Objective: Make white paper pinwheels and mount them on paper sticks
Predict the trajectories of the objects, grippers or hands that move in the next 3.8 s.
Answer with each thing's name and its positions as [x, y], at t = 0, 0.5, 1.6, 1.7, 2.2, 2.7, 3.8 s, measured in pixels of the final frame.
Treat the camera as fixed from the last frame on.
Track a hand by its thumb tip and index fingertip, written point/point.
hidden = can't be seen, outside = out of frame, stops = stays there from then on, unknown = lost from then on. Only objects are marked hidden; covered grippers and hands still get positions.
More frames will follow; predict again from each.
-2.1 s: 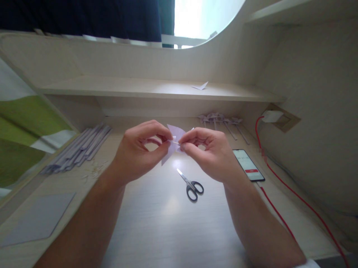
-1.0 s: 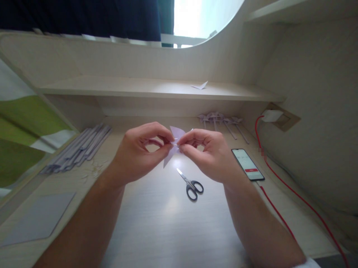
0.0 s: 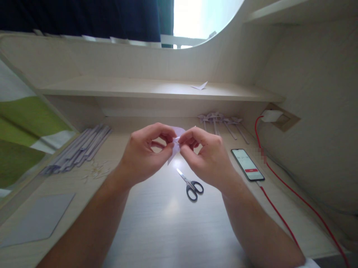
left hand: [175, 147]/[177, 140] [176, 146]/[177, 137] [166, 138]/[171, 138] [166, 138]/[170, 138] [167, 141]/[172, 138] [167, 140]/[171, 139] [165, 140]/[167, 141]

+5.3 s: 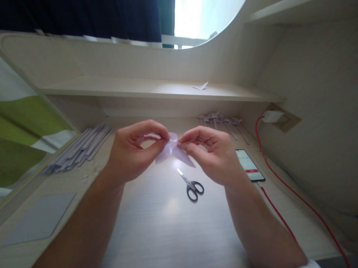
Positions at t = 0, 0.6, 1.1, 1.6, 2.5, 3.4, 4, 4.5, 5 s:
white paper pinwheel: [173, 147] [173, 147] [173, 147] [173, 147] [174, 146] [174, 148] [175, 145] [171, 136] [182, 126]
left hand: [169, 140]/[171, 139] [166, 141]/[170, 141] [166, 142]/[170, 140] [169, 144]/[172, 141] [172, 143]/[174, 141] [169, 146]/[175, 145] [171, 143]/[179, 143] [152, 125]/[133, 96] [172, 129]/[178, 120]
right hand: [182, 144]/[178, 144] [182, 144]/[178, 143] [182, 144]/[178, 144] [182, 144]/[178, 143] [183, 143]/[179, 142] [183, 146]/[177, 145] [180, 144]/[177, 141] [188, 134]/[188, 134] [198, 125]/[198, 123]

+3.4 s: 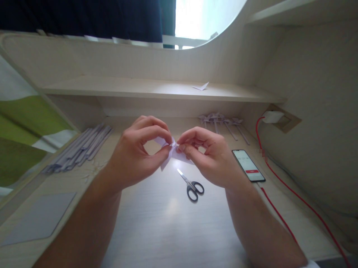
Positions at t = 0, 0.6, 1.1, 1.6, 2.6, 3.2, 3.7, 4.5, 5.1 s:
white paper pinwheel: [174, 148] [175, 145] [172, 136] [183, 127] [187, 126] [191, 132] [191, 134] [190, 133] [185, 129]
left hand: [169, 146]/[175, 146] [172, 143]/[179, 143] [153, 125]/[134, 96] [172, 130]/[178, 120] [181, 131]/[181, 125] [186, 139]/[185, 129] [186, 138]/[184, 129] [183, 137]/[182, 132] [177, 134]/[177, 130]
right hand: [184, 146]/[177, 146] [180, 144]/[177, 141] [188, 135]/[188, 134] [198, 126]/[199, 124] [200, 136]/[195, 130] [204, 139]/[203, 133] [204, 140]/[204, 135] [200, 138]/[200, 135] [194, 140]/[189, 140]

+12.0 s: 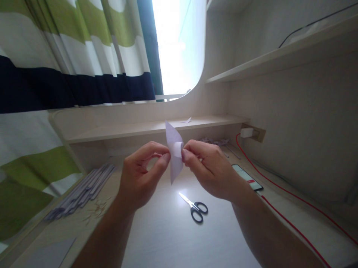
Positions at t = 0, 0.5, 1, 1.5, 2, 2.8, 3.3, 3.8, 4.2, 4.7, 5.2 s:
white paper pinwheel: [176, 151] [173, 150] [172, 150] [173, 150] [174, 150] [172, 189] [176, 204] [177, 202] [176, 198] stops
left hand: [171, 157]/[177, 152] [171, 157]/[176, 152] [170, 157]/[175, 152] [171, 159]/[176, 152] [173, 159]/[179, 154] [172, 194]/[175, 194] [178, 207]/[182, 205] [178, 208]/[180, 204] [176, 206]/[178, 201] [178, 204]/[178, 205] [182, 205]/[178, 208]
right hand: [182, 152]/[189, 167] [181, 152]/[181, 159] [180, 155]/[177, 154] [179, 155]/[176, 156] [179, 155]/[176, 157] [182, 174]/[181, 176] [181, 196]/[179, 195] [186, 192]/[185, 192] [183, 195]/[186, 193] [184, 193]/[184, 191] [183, 199]/[182, 201]

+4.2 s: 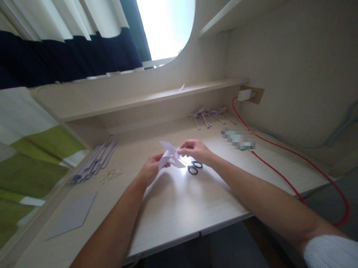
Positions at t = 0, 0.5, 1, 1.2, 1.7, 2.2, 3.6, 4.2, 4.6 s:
white paper pinwheel: [171, 156] [172, 155] [173, 156] [173, 156] [176, 155] [176, 155] [173, 153] [166, 150] [162, 148]
left hand: [172, 162]/[174, 159] [174, 160]/[173, 161] [177, 160]/[174, 164] [177, 159]/[176, 162] [176, 159]/[178, 161] [175, 159]/[178, 160] [169, 156]/[171, 157] [163, 151]/[165, 153] [160, 150]/[162, 152]
right hand: [176, 152]/[180, 152] [178, 151]/[177, 150] [178, 157]/[177, 159] [178, 157]/[177, 159] [178, 156]/[178, 160] [179, 155]/[178, 159] [181, 149]/[181, 149] [185, 152]/[183, 152] [185, 153]/[184, 153]

